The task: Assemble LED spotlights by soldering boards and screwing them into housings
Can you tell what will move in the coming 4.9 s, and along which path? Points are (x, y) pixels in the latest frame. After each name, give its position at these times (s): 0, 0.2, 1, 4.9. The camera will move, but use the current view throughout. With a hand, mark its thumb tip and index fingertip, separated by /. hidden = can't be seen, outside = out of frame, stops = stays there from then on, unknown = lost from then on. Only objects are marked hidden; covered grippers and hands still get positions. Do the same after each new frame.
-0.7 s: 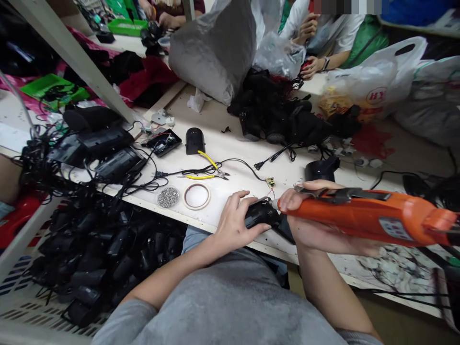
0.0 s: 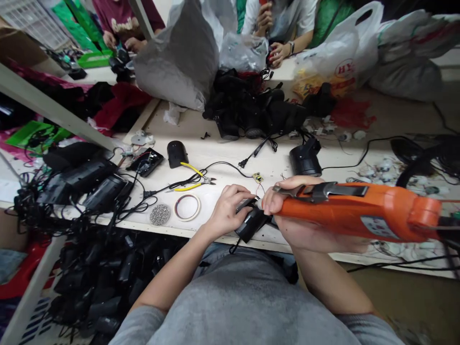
orange electric screwdriver: (352, 210) (350, 210) (340, 213) (337, 154)
black spotlight housing: (252, 220) (251, 220) (252, 213) (245, 208)
left hand: (247, 206)/(255, 200) (243, 208)/(254, 201) (256, 220)/(252, 205) (249, 227)/(231, 207)
right hand: (380, 245)/(286, 185) (378, 245)/(288, 187) (389, 248)/(289, 191) (287, 201)/(274, 195)

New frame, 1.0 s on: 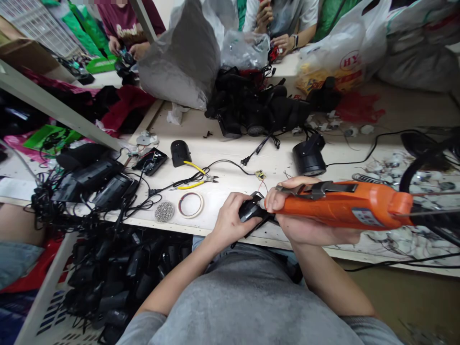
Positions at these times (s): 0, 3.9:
orange electric screwdriver: (338, 205) (337, 148)
left hand: (258, 217)/(254, 202) (251, 225)/(233, 204)
right hand: (387, 240)/(287, 186) (288, 196)/(275, 192)

